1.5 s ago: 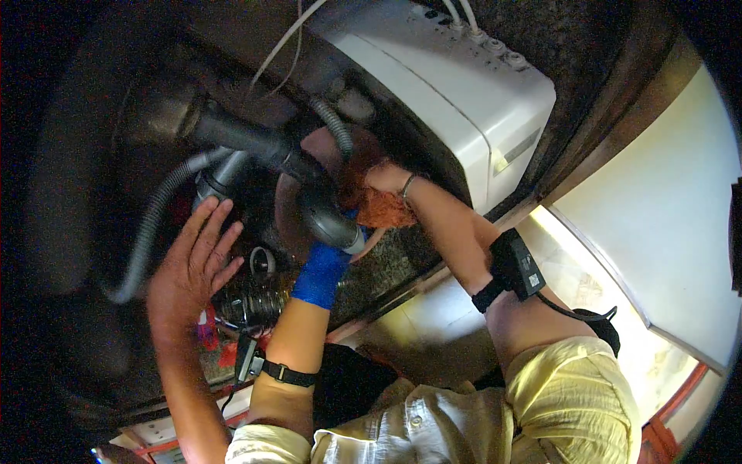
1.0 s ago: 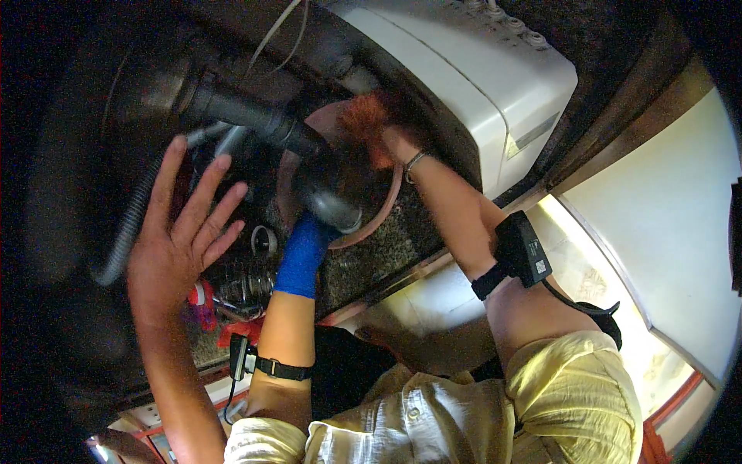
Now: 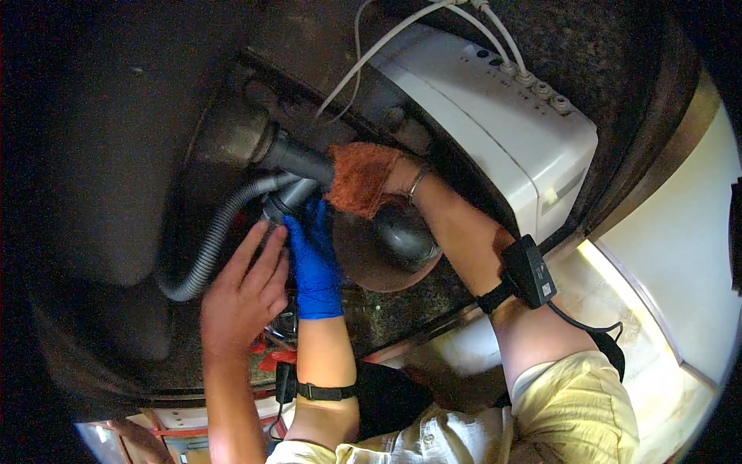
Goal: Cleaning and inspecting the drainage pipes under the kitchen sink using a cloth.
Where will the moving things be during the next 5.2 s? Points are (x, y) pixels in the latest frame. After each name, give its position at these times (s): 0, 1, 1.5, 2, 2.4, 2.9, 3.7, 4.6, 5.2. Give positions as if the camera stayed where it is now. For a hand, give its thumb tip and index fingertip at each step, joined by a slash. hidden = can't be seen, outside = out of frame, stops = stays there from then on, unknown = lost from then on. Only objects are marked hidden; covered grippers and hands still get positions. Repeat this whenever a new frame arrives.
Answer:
orange cloth: (362, 177) (390, 185) (405, 193) (414, 191) (415, 185) (378, 176) (375, 170) (417, 206) (417, 203)
grey curved drain trap with hose: (401, 232) (365, 239) (389, 257) (396, 263) (398, 259) (384, 256) (374, 255) (385, 249) (378, 227)
left hand: (294, 216)/(310, 196) (310, 209)/(324, 187) (397, 236)/(386, 215) (416, 231)/(405, 211) (409, 225)/(393, 202) (372, 225)/(359, 205) (368, 229)/(356, 207) (388, 209)/(371, 183) (392, 230)/(375, 201)
right hand: (337, 201)/(335, 179) (369, 185)/(365, 163) (387, 191)/(376, 176) (397, 193)/(380, 183) (404, 176)/(390, 164) (357, 176)/(348, 154) (362, 189)/(348, 169) (406, 203)/(392, 178) (407, 199)/(398, 175)

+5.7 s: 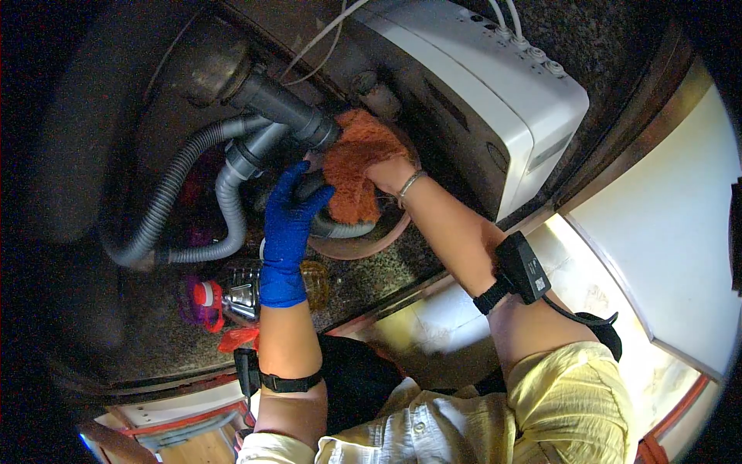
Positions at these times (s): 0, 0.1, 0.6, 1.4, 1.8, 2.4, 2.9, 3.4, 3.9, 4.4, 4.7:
orange cloth: (357, 165) (337, 171) (338, 163) (327, 157) (333, 149) (332, 150) (336, 141) (339, 148) (328, 150) (330, 147) (324, 153)
grey curved drain trap with hose: (311, 189) (292, 199) (293, 198) (286, 209) (287, 205) (283, 211) (278, 208) (279, 200) (278, 196) (282, 187) (271, 193)
left hand: (317, 199)/(299, 174) (313, 200)/(296, 177) (308, 205)/(296, 183) (307, 223)/(289, 200) (304, 224)/(287, 201) (334, 228)/(323, 213) (313, 196)/(320, 181) (314, 189)/(323, 175) (313, 188)/(322, 175) (323, 184)/(329, 168) (310, 187)/(320, 171)
right hand: (342, 167)/(328, 145) (338, 166)/(325, 145) (321, 164)/(312, 139) (309, 152)/(303, 131) (306, 145)/(294, 118) (308, 147)/(297, 119) (312, 140)/(301, 113) (310, 140)/(297, 120) (308, 141)/(294, 124) (312, 158)/(299, 122) (305, 166)/(296, 127)

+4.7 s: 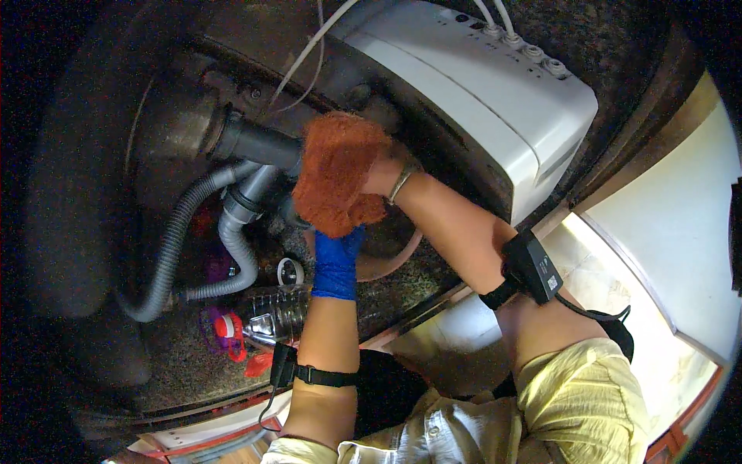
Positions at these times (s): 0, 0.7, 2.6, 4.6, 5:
orange cloth: (337, 172) hidden (339, 181) (332, 181) (321, 183)

